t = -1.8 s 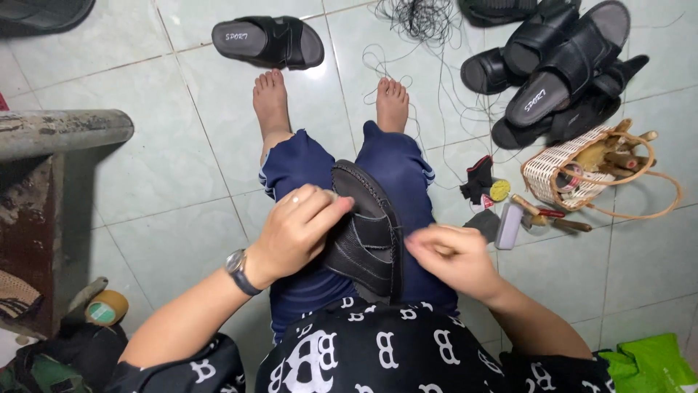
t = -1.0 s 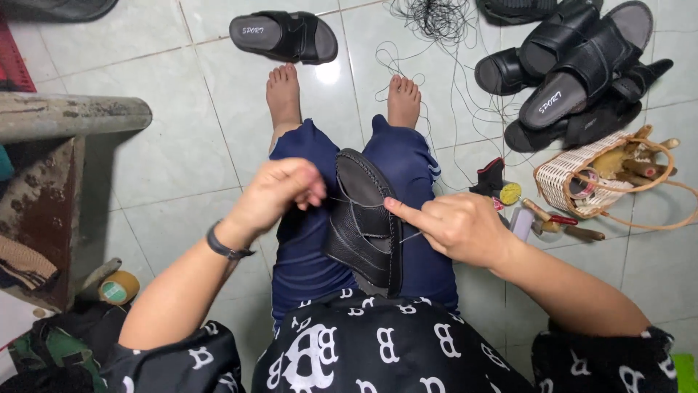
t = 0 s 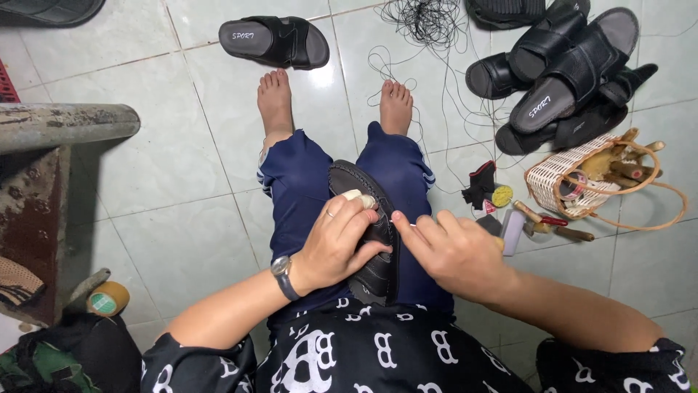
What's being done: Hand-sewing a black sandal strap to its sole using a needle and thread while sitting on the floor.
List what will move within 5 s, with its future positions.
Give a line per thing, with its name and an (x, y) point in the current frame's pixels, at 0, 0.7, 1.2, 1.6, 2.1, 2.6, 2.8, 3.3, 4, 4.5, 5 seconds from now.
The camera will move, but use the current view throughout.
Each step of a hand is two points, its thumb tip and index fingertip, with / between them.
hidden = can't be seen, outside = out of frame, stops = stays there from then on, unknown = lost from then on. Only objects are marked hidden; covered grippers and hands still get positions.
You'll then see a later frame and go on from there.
wooden-handled sewing awl: (436, 233) (413, 240) (426, 244) (427, 241) (428, 237) (430, 233) (428, 233) (434, 232) (418, 238) (414, 237) hidden
length of black sewing thread: hidden hidden hidden hidden (397, 218) (384, 225) (348, 210) (356, 214) (367, 219) (386, 222) (404, 225)
left hand: (395, 246)/(381, 215) (361, 238)/(364, 239) (363, 221)/(368, 214) (355, 215)/(371, 208) (271, 166)/(283, 178) (355, 231)/(360, 247) (344, 187)/(347, 205) (387, 278)/(375, 219) (346, 215)/(349, 204) (371, 220)/(380, 213) (360, 200)/(371, 202)
right hand: (413, 230)/(394, 214) (403, 246)/(395, 221) (423, 247)/(411, 218) (409, 274)/(388, 273) (529, 184)/(523, 177) (417, 216)/(399, 200) (413, 222)/(382, 211) (425, 243)/(395, 226) (400, 239)/(396, 217) (406, 242)/(412, 220) (471, 250)/(430, 214)

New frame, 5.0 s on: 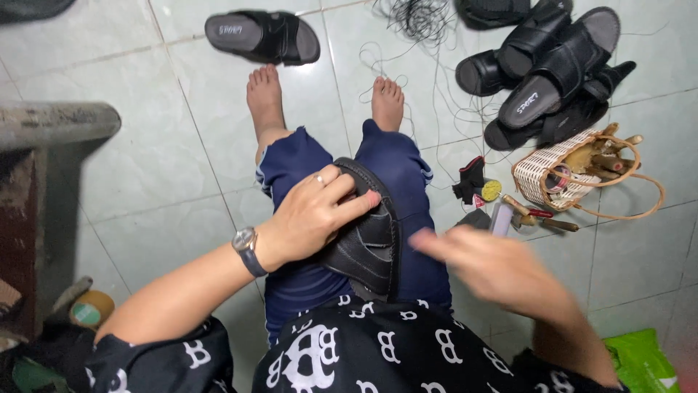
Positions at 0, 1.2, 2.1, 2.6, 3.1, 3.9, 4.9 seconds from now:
wooden-handled sewing awl: hidden (427, 226) (408, 230) (410, 237) (411, 235) hidden (424, 236)
length of black sewing thread: (404, 222) (353, 212) (360, 219) (365, 223) (373, 221) (386, 217) (326, 203)
left hand: (362, 197)/(372, 199) (332, 210)/(339, 222) (390, 253)/(376, 208) (343, 226)/(341, 226) (361, 221)/(368, 212) (351, 209)/(360, 208) (299, 197)/(303, 193)
right hand: (468, 247)/(428, 211) (414, 218)/(381, 204) (407, 237)/(380, 217) (399, 245)/(392, 218) (405, 235)/(406, 211) (402, 221)/(394, 216) (416, 241)/(414, 246)

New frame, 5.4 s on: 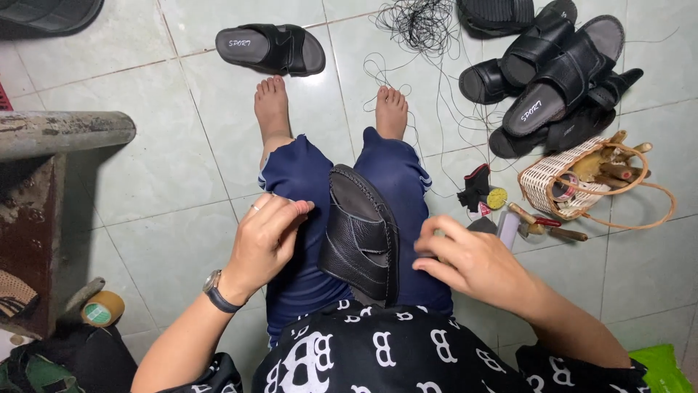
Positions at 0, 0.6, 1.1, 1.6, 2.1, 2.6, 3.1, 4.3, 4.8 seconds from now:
black leather slide sandal: (361, 236) (361, 236) (361, 236) (361, 236) (369, 251) (365, 246) (366, 257) (372, 241) (370, 235)
wooden-handled sewing awl: (434, 242) (428, 234) (446, 249) (433, 226) (419, 227) (421, 217) (424, 235) (427, 241) (421, 238)
length of black sewing thread: (336, 214) (340, 216) (340, 215) (333, 216) (302, 210) (413, 202) hidden (435, 223) (422, 223)
left hand: (308, 209)/(309, 208) (313, 213)/(314, 215) (311, 214)/(312, 217) (298, 208)/(303, 212) (261, 198)/(273, 202) (328, 220)/(330, 190) (337, 239)/(365, 248) (393, 255)/(377, 209) (385, 248)/(372, 204)
right hand: (423, 263)/(424, 262) (423, 239)/(419, 236) (441, 235)/(424, 237) (412, 243)/(415, 179) (387, 227)/(380, 211) (402, 217)/(387, 198) (407, 249)/(396, 209) (401, 250)/(402, 214) (389, 240)/(392, 217)

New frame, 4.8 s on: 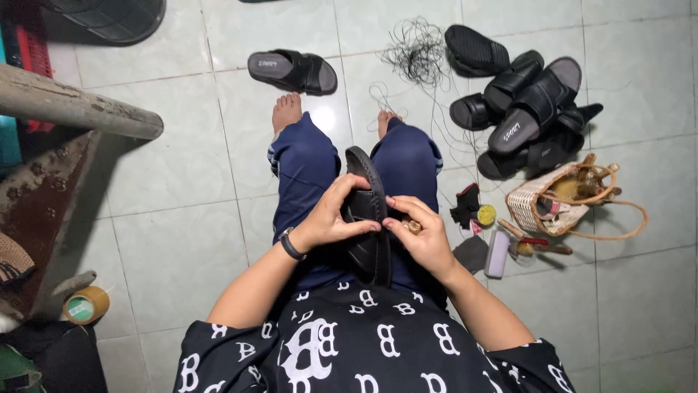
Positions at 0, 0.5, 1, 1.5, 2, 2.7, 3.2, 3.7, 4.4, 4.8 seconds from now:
black leather slide sandal: (368, 216) (367, 218) (365, 218) (363, 222) (356, 222) (358, 221) (354, 214) (352, 214) (350, 214) (357, 209)
wooden-handled sewing awl: (412, 225) (432, 205) (415, 213) (417, 224) (399, 226) (397, 226) (444, 216) (409, 214) (457, 219) (414, 215)
length of black sewing thread: (414, 209) (401, 202) (306, 198) (307, 207) hidden hidden (396, 209) (367, 205) (390, 208) (383, 205)
left hand: (380, 230)/(371, 190) (383, 239)/(371, 207) (383, 233)/(365, 206) (388, 238)/(371, 206) (368, 242)/(359, 180) (368, 205)/(374, 208) (361, 197)/(358, 185) (358, 197)/(355, 185) (350, 199)/(358, 188) (347, 202)/(357, 190)
right hand: (383, 227)/(388, 205) (404, 206)/(403, 209) (411, 214)/(391, 202) (414, 227)/(391, 209) (384, 224)/(384, 214) (389, 228)/(384, 205) (443, 221)/(416, 196) (403, 223)/(382, 203) (463, 228)/(430, 196) (397, 214)/(395, 199)

